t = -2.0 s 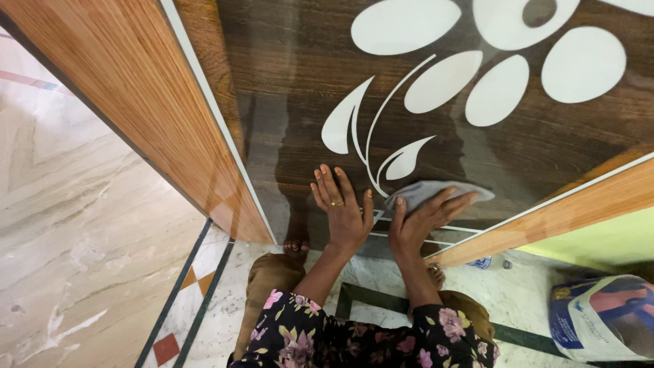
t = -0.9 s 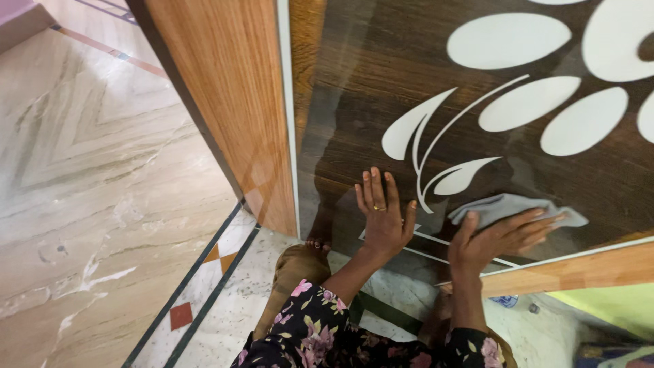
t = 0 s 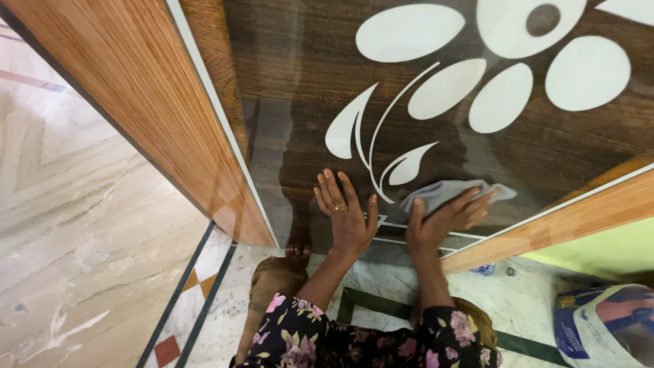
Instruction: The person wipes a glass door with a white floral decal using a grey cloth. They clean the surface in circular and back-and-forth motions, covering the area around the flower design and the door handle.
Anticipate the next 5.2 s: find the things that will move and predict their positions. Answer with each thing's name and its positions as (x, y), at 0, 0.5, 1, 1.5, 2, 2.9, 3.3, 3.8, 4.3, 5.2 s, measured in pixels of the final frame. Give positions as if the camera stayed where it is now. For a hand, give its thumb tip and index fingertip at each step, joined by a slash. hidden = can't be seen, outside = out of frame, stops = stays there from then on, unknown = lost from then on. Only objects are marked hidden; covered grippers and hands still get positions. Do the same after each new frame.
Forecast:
grey cleaning cloth: (455, 196) (464, 194) (476, 200) (467, 197) (461, 196) (449, 189) (465, 204) (450, 205) (442, 203) (444, 207)
right hand: (423, 201)/(479, 195) (434, 199)/(492, 192) (448, 201)/(508, 198) (440, 201)/(496, 198) (432, 200)/(488, 192) (418, 199)/(470, 184) (438, 204)/(493, 205) (425, 207)/(478, 208) (411, 211)/(464, 201) (409, 215)/(465, 207)

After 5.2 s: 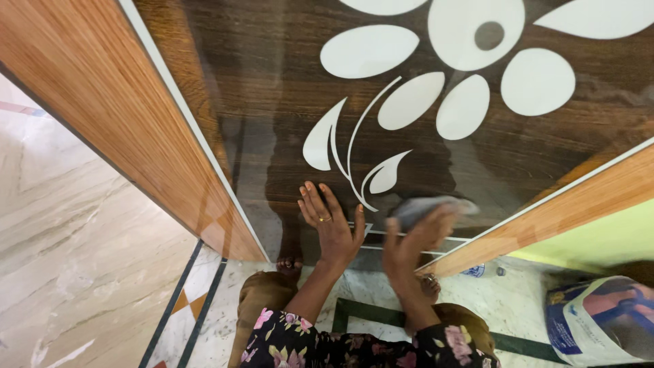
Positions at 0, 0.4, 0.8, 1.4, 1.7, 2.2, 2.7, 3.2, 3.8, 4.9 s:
grey cleaning cloth: (429, 211) (445, 216) (457, 213) (565, 92) outside (496, 100) outside (442, 123) outside outside
left hand: (360, 206)/(322, 186) (360, 207)/(324, 186) (363, 204)/(327, 183) (318, 155)/(280, 119) outside outside outside outside outside (431, 44)/outside
right hand: (395, 220)/(449, 209) (417, 215)/(468, 212) (435, 210)/(482, 213) (508, 101)/(627, 63) outside (450, 112)/(518, 71) outside (385, 140)/(415, 96) (608, 8)/outside outside

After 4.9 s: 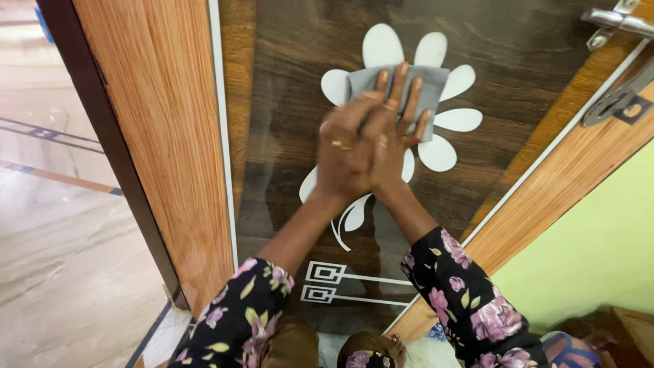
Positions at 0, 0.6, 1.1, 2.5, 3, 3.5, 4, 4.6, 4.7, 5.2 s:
grey cleaning cloth: (399, 102) (396, 76) (381, 147) (406, 56) (456, 122) (367, 208) (346, 149) (339, 90) (340, 117) (319, 217)
left hand: (382, 136)/(388, 101) (429, 94)/(418, 38) (394, 175)/(423, 154) (444, 76)/(455, 20) (474, 161)/(510, 127) (374, 234)/(405, 221) (362, 190)/(388, 162) (381, 121)/(378, 71) (373, 145)/(377, 104) (330, 241)/(354, 224)
right hand: (358, 115)/(388, 77) (608, 40)/outside (623, 49)/outside (608, 67)/outside (603, 73)/outside (597, 69)/(645, 45) (611, 68)/(647, 45) (602, 70)/outside (601, 70)/(653, 44) (596, 76)/(648, 49)

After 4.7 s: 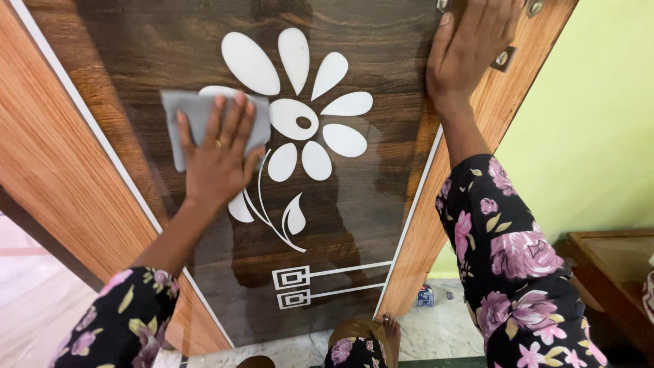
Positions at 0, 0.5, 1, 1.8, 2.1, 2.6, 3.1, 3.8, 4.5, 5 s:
grey cleaning cloth: (216, 128) (249, 224) (196, 109) (318, 126) (279, 85) (327, 86) (349, 166) (274, 228) (350, 169) (357, 120)
left hand: (260, 146)/(251, 106) (267, 244)/(284, 222) (244, 125)/(227, 82) (322, 158)/(356, 135) (281, 98)/(296, 71) (329, 98)/(343, 63) (357, 178)/(373, 155) (285, 238)/(292, 215) (361, 182)/(371, 155) (375, 136)/(376, 101)
right hand: (448, 19)/outside (448, 25)/outside (457, 35)/outside (454, 43)/(482, 8) (457, 33)/(470, 6) (456, 35)/(460, 18) (464, 40)/(474, 13) (461, 53)/(496, 19) (395, 142)/(425, 108) (390, 150)/(407, 113)

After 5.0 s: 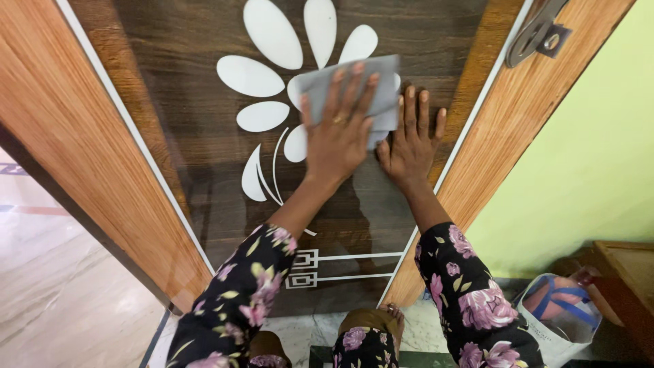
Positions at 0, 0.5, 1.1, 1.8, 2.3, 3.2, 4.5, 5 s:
grey cleaning cloth: (349, 102) (326, 190) (349, 130) (282, 220) (304, 157) (295, 201) (332, 258) (337, 263)
left hand: (367, 120)/(370, 83) (335, 204)/(348, 182) (361, 145)/(377, 114) (284, 235)/(296, 213) (323, 169)/(320, 138) (292, 222)/(300, 202) (325, 285)/(331, 262) (326, 292)/(333, 265)
right hand: (382, 134)/(402, 97) (383, 133)/(399, 100) (382, 137)/(399, 102) (381, 137)/(399, 102) (380, 140)/(399, 106) (303, 222)/(309, 193) (319, 277)/(334, 254) (332, 284)/(342, 260)

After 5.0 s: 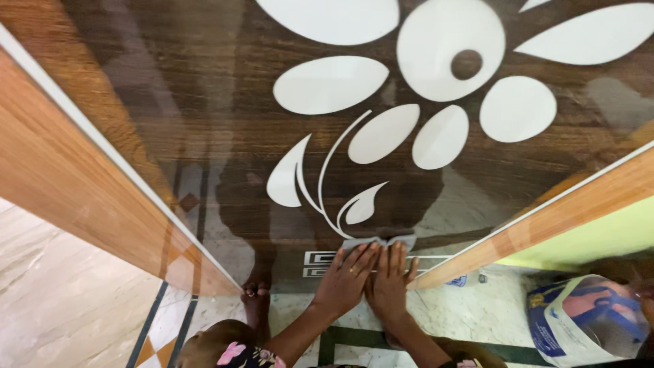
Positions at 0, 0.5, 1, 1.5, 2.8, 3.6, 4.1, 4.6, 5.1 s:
grey cleaning cloth: (379, 247) (390, 225) (388, 227) (384, 226) (385, 233) (394, 224) (390, 227) (388, 231) (401, 227)
left hand: (363, 280)/(375, 250) (372, 253)/(382, 227) (368, 256)/(381, 230) (390, 267)/(392, 235) (377, 253)/(385, 232) (382, 248)/(384, 223) (376, 251)/(383, 228) (372, 252)/(379, 231) (385, 246)/(387, 225)
right hand: (370, 270)/(386, 245) (380, 242)/(402, 221) (375, 249)/(400, 227) (365, 241)/(401, 223) (379, 253)/(403, 233) (389, 248)/(400, 225) (379, 252)/(400, 231) (380, 250)/(396, 232) (388, 248)/(407, 228)

